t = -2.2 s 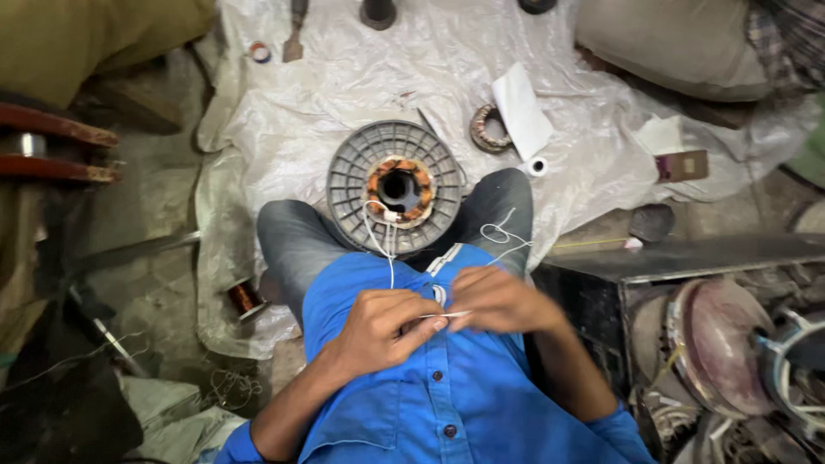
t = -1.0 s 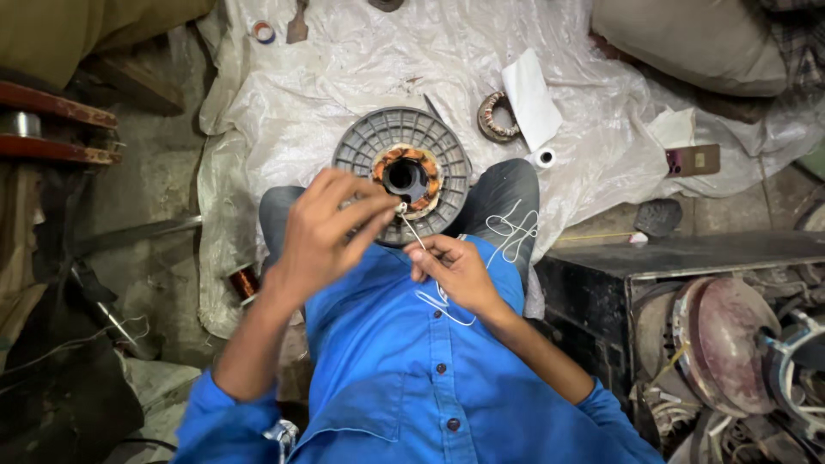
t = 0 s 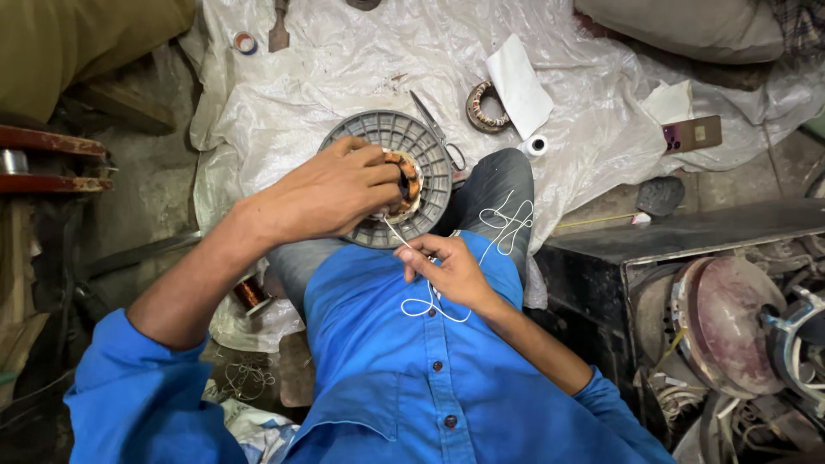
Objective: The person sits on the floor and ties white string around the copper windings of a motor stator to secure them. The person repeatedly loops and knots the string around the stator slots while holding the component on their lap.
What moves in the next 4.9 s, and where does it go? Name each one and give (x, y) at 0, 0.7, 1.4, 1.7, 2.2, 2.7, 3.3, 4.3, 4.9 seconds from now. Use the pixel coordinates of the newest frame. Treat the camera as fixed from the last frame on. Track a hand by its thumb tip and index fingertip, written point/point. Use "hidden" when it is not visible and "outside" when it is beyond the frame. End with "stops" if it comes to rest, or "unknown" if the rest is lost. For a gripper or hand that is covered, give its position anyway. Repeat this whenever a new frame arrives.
white string: (419, 264) (399, 275) (385, 275) (384, 275) (417, 267) (391, 251) (393, 242) (393, 244) (442, 289)
copper-wound motor stator: (397, 186) (391, 187) (385, 184) (386, 184) (387, 185) (388, 184) (388, 179) (384, 177) (374, 178)
left hand: (379, 214)/(391, 201) (371, 212)/(388, 201) (380, 225)/(384, 201) (375, 221)/(375, 201) (385, 233)/(384, 205) (386, 233)/(385, 207) (377, 230)/(374, 198) (384, 224)/(374, 202) (410, 307)/(411, 296)
right hand: (405, 255)/(397, 255) (391, 278)/(378, 273) (374, 280)/(364, 275) (375, 280)/(364, 275) (425, 276)/(415, 282) (387, 297)/(404, 297) (396, 288)/(405, 294) (403, 287)/(408, 296) (488, 273)/(493, 277)

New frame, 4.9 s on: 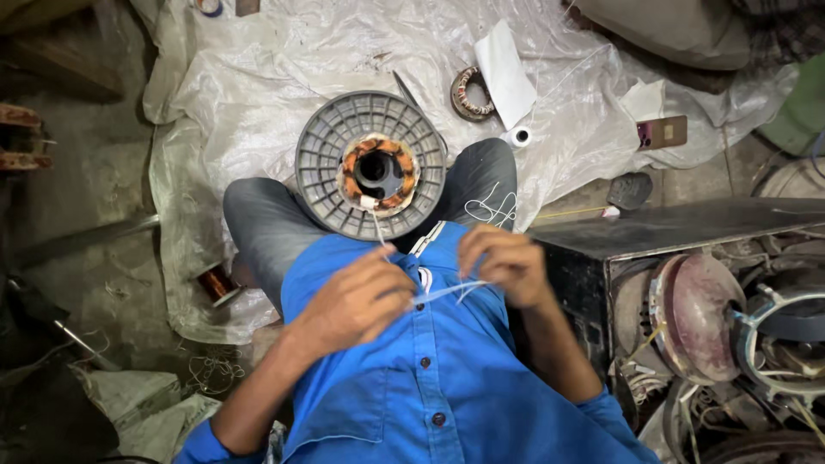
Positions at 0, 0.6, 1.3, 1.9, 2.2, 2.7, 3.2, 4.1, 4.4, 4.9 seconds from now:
white string: (438, 294) (438, 274) (408, 264) (409, 270) (394, 261) (420, 276) (411, 278) (416, 274) (415, 276) (411, 258)
copper-wound motor stator: (378, 173) (378, 173) (378, 173) (378, 173) (378, 173) (378, 173) (369, 189) (369, 181) stops
left hand: (406, 312)/(406, 301) (411, 303)/(416, 289) (398, 274)/(386, 254) (386, 257)/(384, 253) (362, 237)/(365, 242) (397, 260)/(389, 256) (390, 231)/(360, 188) (385, 225)/(363, 190) (387, 233)/(388, 225) (422, 279)/(421, 266)
right hand: (485, 277)/(488, 280) (445, 215)/(448, 207) (418, 248)/(420, 234) (417, 247)/(426, 242) (412, 250)/(420, 247) (455, 231)/(464, 224) (406, 184)/(416, 183) (383, 199)/(385, 187) (378, 202)/(374, 183) (414, 325)/(414, 311)

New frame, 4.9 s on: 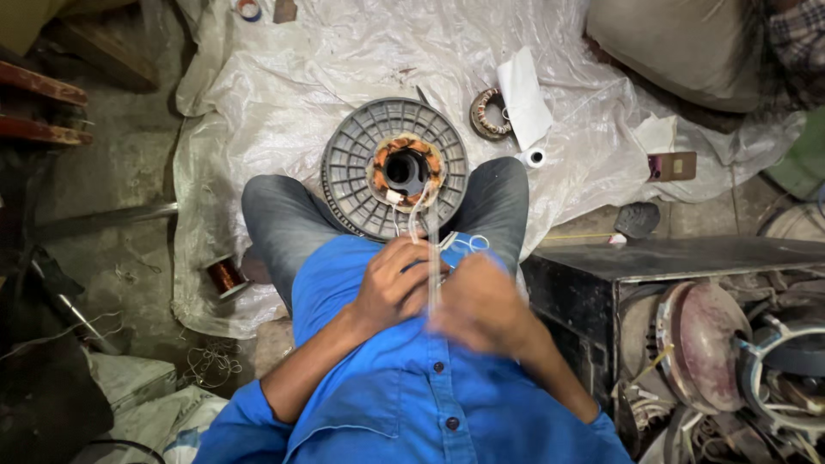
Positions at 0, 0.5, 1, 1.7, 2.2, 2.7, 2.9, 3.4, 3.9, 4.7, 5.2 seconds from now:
white string: (432, 258) (423, 278) (406, 253) (392, 238) (401, 238) (394, 230) (397, 232) (452, 216) (442, 216) (417, 223) (415, 229)
left hand: (440, 279)/(440, 266) (464, 333)/(474, 315) (434, 300)/(457, 287) (376, 259)/(414, 273) (395, 269)/(426, 286) (395, 265)/(418, 280) (400, 267)/(421, 282) (390, 244)/(386, 240) (412, 239)/(416, 227) (389, 212)/(394, 195) (391, 218)/(395, 199)
right hand: (432, 323)/(433, 309) (458, 367)/(456, 321) (521, 217)/(515, 230) (469, 211)/(467, 202) (474, 213)/(482, 182) (550, 191)/(559, 190) (501, 201)/(511, 178) (500, 232)/(488, 233) (463, 229)/(472, 212) (408, 236)/(415, 233) (410, 240)/(418, 237)

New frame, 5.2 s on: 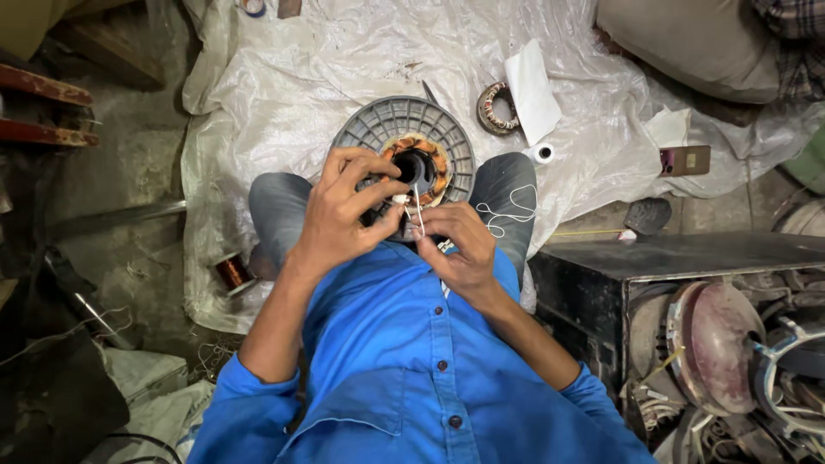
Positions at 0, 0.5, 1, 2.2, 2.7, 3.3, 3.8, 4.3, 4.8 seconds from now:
white string: (420, 219) (415, 200) (416, 187) (412, 197) (396, 247) (391, 250) (383, 251) (392, 263) (455, 264)
left hand: (396, 207)/(400, 188) (395, 207)/(399, 188) (395, 205)/(393, 189) (397, 204)/(401, 189) (398, 202)/(401, 189) (398, 204)/(402, 190) (398, 203)/(404, 186) (389, 281)/(405, 268) (405, 286)/(400, 278)
right hand: (415, 230)/(423, 227) (416, 207)/(414, 202) (414, 191)/(420, 188) (420, 213)/(425, 204) (383, 307)/(384, 297) (381, 303)/(384, 299) (371, 307)/(372, 302) (402, 316)/(398, 307) (533, 225)/(540, 228)

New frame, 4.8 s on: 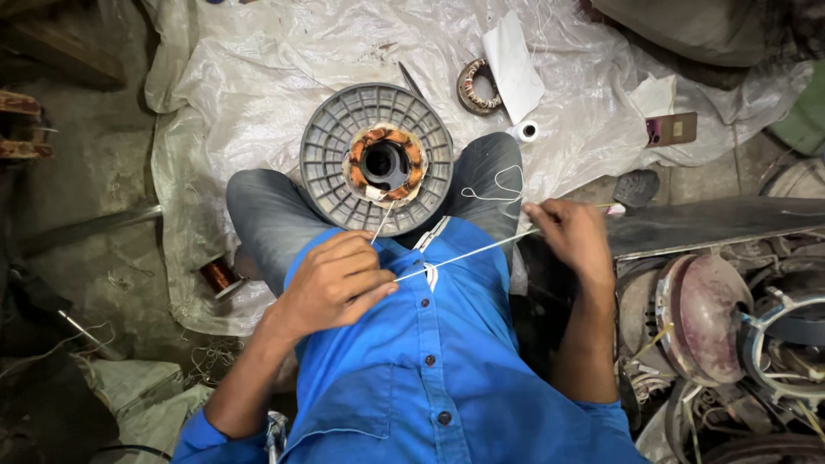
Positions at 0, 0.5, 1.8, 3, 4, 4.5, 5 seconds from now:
white string: (445, 262) (434, 256) (397, 256) (422, 252) (364, 279) (417, 252) (418, 246)
left hand: (395, 289)/(388, 281) (412, 281)/(410, 269) (386, 254)/(389, 252) (392, 245)/(392, 241) (424, 267)/(423, 255) (432, 315)/(437, 307) (436, 312)/(447, 284)
right hand: (522, 217)/(528, 220) (442, 184)/(441, 174) (403, 244)/(403, 229) (399, 160)/(402, 157) (384, 357)/(360, 349) (424, 260)/(403, 244) (437, 257)/(426, 242)

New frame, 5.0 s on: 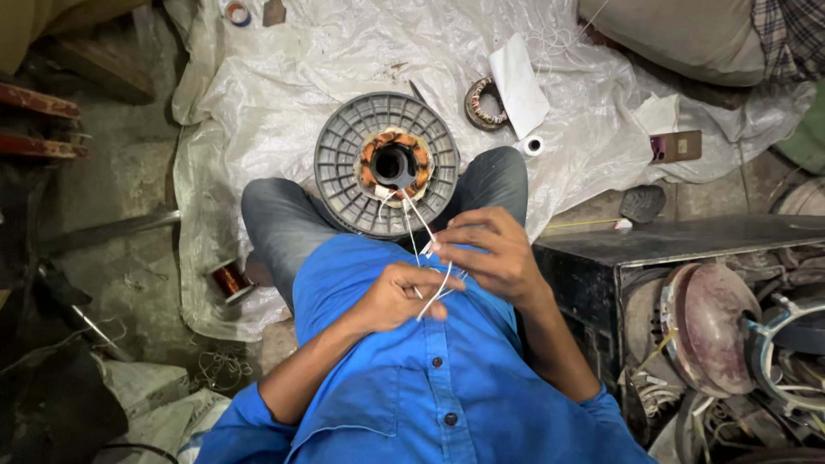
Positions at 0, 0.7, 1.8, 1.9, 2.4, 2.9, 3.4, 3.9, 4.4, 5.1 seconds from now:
white string: (429, 251) (412, 238) (417, 242) (415, 238) (410, 232) (408, 214) (404, 198) (402, 209) (400, 219) (392, 208)
copper-wound motor stator: (394, 164) (394, 164) (394, 164) (394, 164) (394, 164) (394, 164) (394, 164) (410, 175) (401, 166) (402, 170)
left hand: (445, 318)/(457, 291) (380, 283)/(436, 298) (381, 298)/(438, 319) (375, 288)/(436, 312) (372, 300)/(435, 316) (342, 265)/(401, 287) (297, 59)/(279, 67) (399, 218)/(394, 188) (400, 212)/(380, 197) (406, 219)/(388, 210)
right hand: (448, 262)/(438, 246) (548, 185)/(582, 165) (483, 220)/(479, 191) (466, 232)/(465, 213) (530, 178)/(545, 161) (429, 240)/(416, 224) (428, 236)/(430, 226) (419, 252)/(408, 242) (412, 244)/(414, 239) (414, 229)/(417, 224)

